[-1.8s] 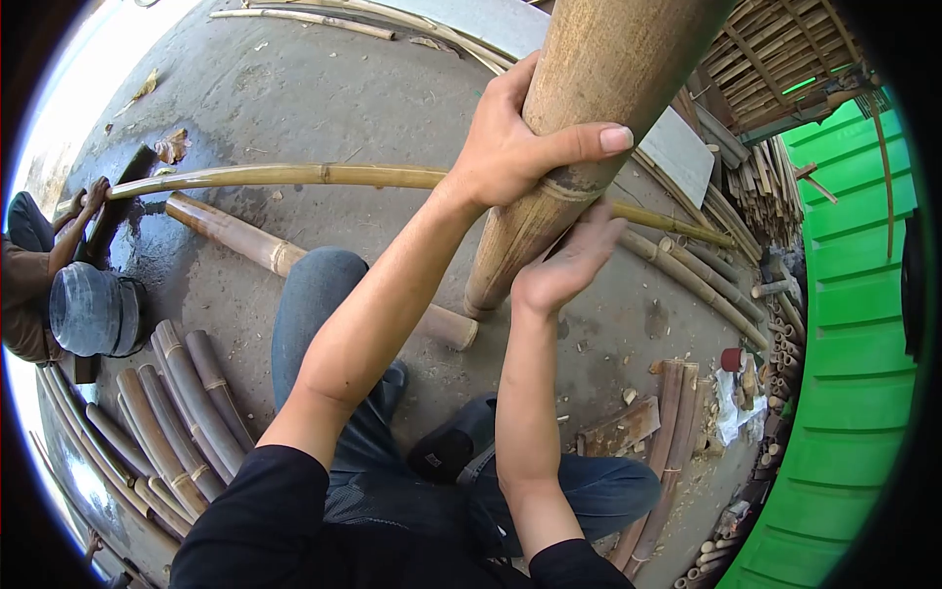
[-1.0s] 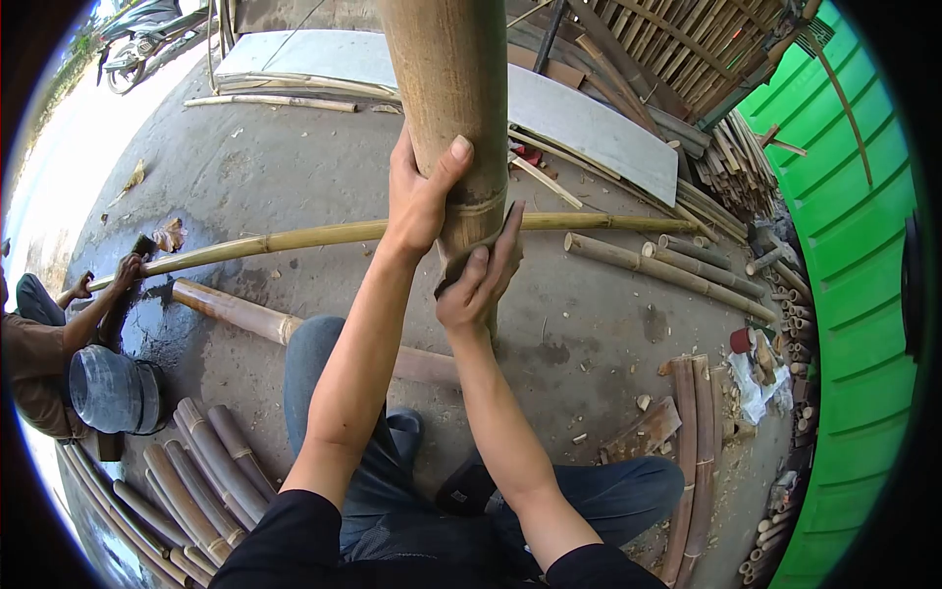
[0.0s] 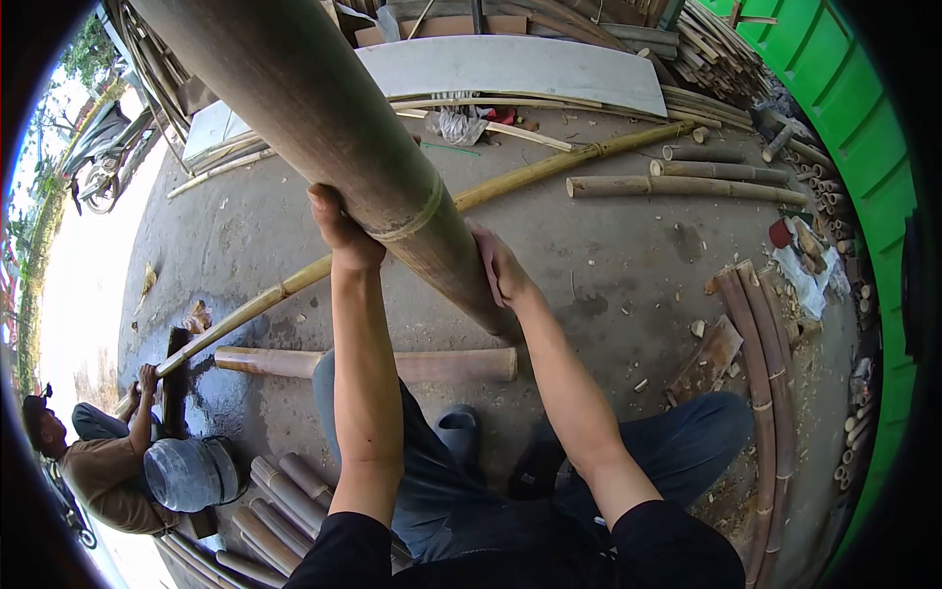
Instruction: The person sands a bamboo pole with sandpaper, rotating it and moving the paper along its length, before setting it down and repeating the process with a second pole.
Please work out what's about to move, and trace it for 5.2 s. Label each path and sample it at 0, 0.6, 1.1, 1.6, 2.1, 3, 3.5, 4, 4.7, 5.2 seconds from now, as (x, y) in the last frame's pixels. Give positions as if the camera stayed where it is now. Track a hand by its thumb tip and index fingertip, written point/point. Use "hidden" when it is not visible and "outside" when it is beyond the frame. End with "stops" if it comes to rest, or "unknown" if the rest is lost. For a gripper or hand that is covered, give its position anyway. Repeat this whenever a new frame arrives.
thick green-brown bamboo pole: (409, 218) (470, 247) (437, 220) (424, 211) (427, 189) (439, 206) (474, 239) (419, 194) (403, 168) (404, 197)
piece of sandpaper: (489, 265) (521, 267) (509, 317) (447, 233) (441, 210) (496, 312) (429, 179) (436, 217) (454, 170) (479, 187)
left hand: (297, 199)/(376, 123) (362, 193)/(398, 137) (407, 175)/(365, 112) (377, 173)/(339, 118) (411, 163)/(359, 117) (401, 132)/(340, 118) (329, 130)/(322, 119) (338, 130)/(330, 124) (377, 140)/(366, 117) (357, 165)/(346, 118)
right hand: (477, 234)/(450, 233) (509, 219)/(474, 222) (507, 301)/(508, 268) (406, 265)/(485, 154) (390, 257)/(481, 134) (502, 293)/(515, 261) (428, 152)/(418, 113) (465, 194)/(448, 158) (430, 218)/(466, 125) (421, 237)/(466, 136)

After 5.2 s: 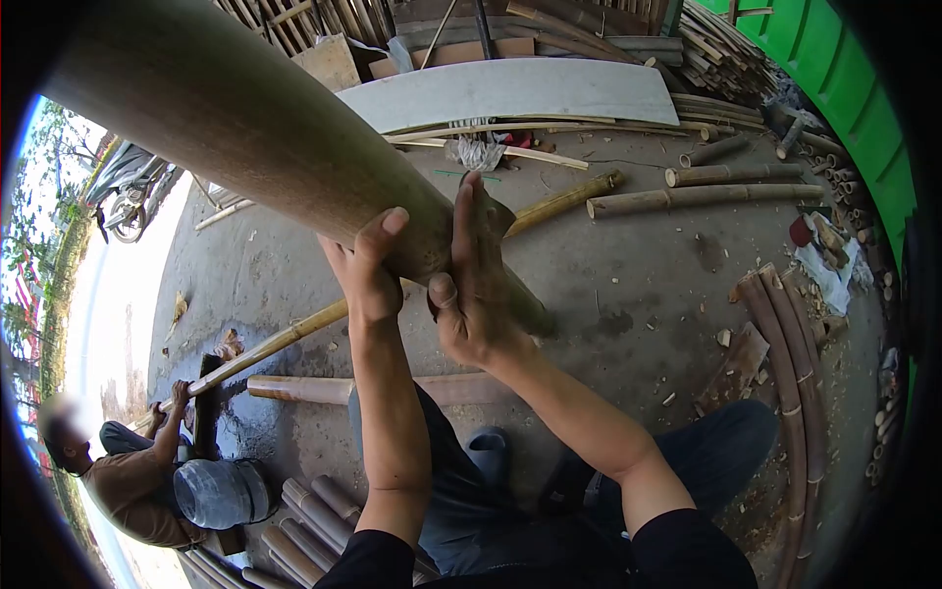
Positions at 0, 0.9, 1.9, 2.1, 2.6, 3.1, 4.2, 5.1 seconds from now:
thick green-brown bamboo pole: (422, 236) (428, 223) (414, 254) (416, 238) (368, 234) (363, 227) (442, 254) (432, 231)
piece of sandpaper: (489, 224) hidden (484, 297) (444, 229) (435, 223) (429, 218) (514, 305) (491, 212)
left hand: (376, 209)/(364, 163) (460, 233)/(431, 161) (361, 228)/(360, 170) (364, 232)/(367, 172) (299, 196)/(307, 176) (296, 181)/(297, 171) (401, 202)/(360, 164) (373, 166)/(347, 163)
right hand: (438, 273)/(474, 176) (506, 242)/(492, 104) (464, 321)/(499, 239) (437, 280)/(456, 186) (517, 293)/(517, 275) (399, 254)/(410, 203) (517, 288)/(506, 271) (481, 224)/(459, 204)

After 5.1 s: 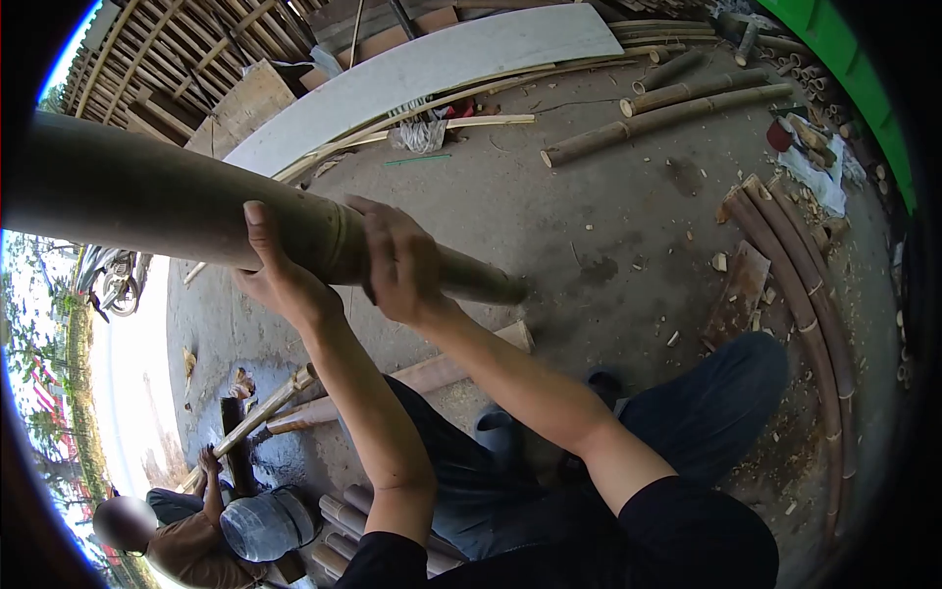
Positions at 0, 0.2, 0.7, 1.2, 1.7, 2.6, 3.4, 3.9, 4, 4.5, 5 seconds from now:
thick green-brown bamboo pole: (336, 243) (380, 254) (290, 236) (304, 258) (320, 241) (356, 274) (397, 267) (320, 268) (320, 266) (319, 259) (351, 281)
piece of sandpaper: (377, 209) (330, 174) (346, 204) (474, 272) (392, 217) (496, 262) (293, 270) (458, 247) (363, 238) (429, 239) (455, 245)
left hand: (247, 209)/(248, 204) (229, 245)/(258, 203) (225, 234)/(241, 198) (210, 251)/(224, 221) (217, 238)/(234, 207) (266, 255)/(241, 234) (201, 296)/(225, 234) (212, 258)/(221, 248) (215, 254)/(224, 246) (214, 252)/(212, 248) (234, 351)/(206, 246)
right hand: (382, 222)/(364, 205) (264, 213)/(258, 150) (312, 225)/(313, 161) (441, 273)/(453, 232) (371, 240)/(369, 208) (505, 253)/(498, 234) (302, 235)/(305, 238) (466, 244)/(452, 233) (369, 248)/(358, 225) (426, 241)/(412, 223) (467, 249)/(449, 238)

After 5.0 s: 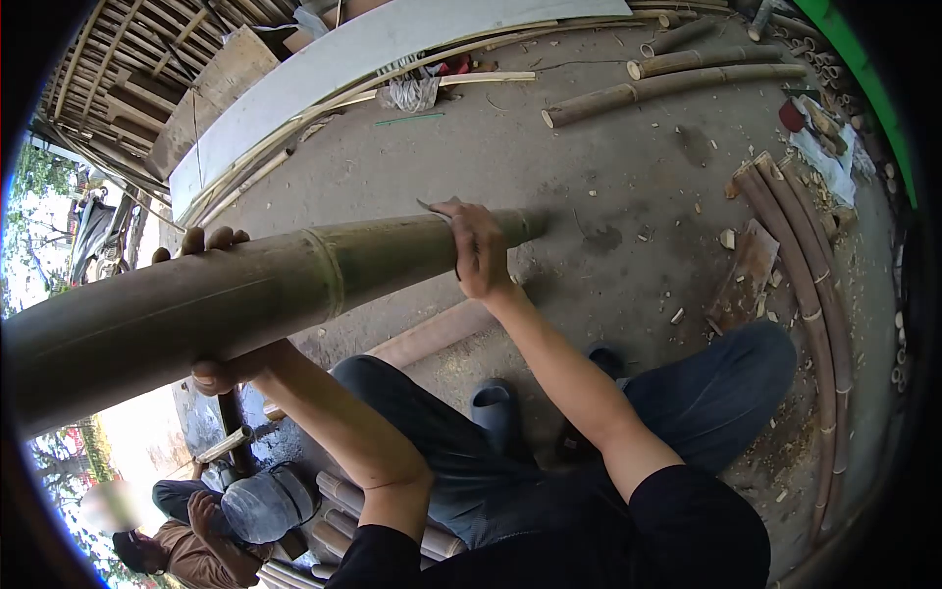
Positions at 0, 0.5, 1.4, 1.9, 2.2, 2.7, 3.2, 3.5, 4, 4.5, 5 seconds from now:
thick green-brown bamboo pole: (324, 271) (284, 259) (288, 270) (342, 270) (393, 253) (283, 272) (285, 274) (282, 275) (285, 269) (294, 264) (314, 273)
piece of sandpaper: (447, 216) (300, 208) (483, 198) (503, 220) (259, 210) (509, 220) (446, 306) (344, 342) (377, 304) (293, 189) (331, 209)
left hand: (195, 371)/(160, 245) (168, 275)/(185, 232) (186, 337)/(181, 278) (185, 306)/(188, 246) (152, 287)/(169, 250) (157, 284)/(169, 282) (160, 280)/(171, 271) (159, 281)/(168, 270) (160, 285)/(170, 265) (204, 271)/(179, 228) (223, 280)/(194, 238)
right hand: (462, 222)/(441, 209) (312, 237)/(295, 207) (489, 194)/(478, 185) (511, 213)/(488, 207) (279, 267)/(262, 206) (517, 200)/(517, 206) (431, 290)/(465, 219) (333, 343)/(328, 232) (390, 285)/(384, 242) (312, 244)/(323, 175) (327, 356)/(345, 195)

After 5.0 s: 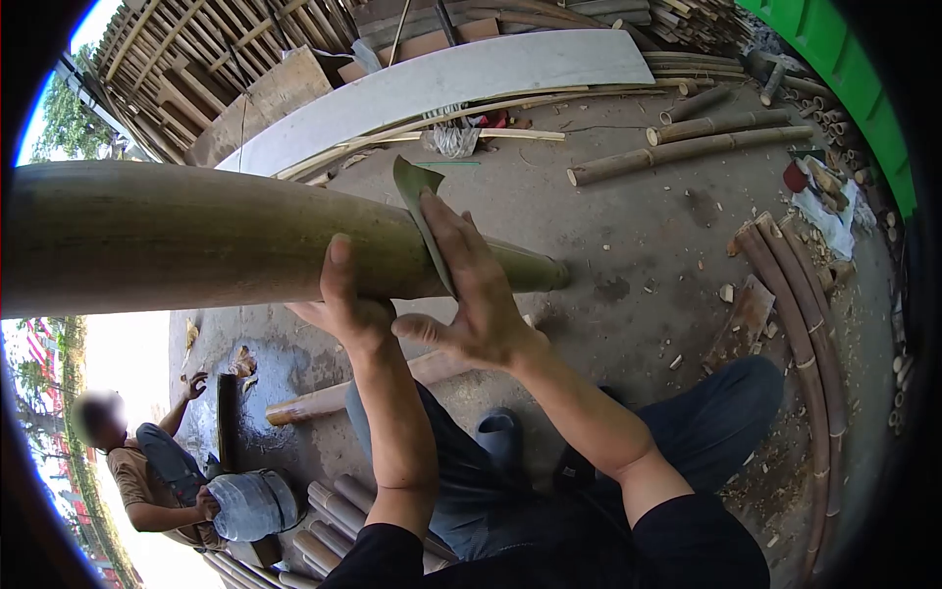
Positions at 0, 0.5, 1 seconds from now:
thick green-brown bamboo pole: (405, 252) (448, 284) (470, 279)
piece of sandpaper: (424, 209) (451, 213) (438, 192)
left hand: (336, 237)/(302, 206) (387, 353)/(319, 175) (398, 319)/(333, 191)
right hand: (397, 322)/(434, 202) (468, 290)/(456, 195) (484, 235)/(435, 214)

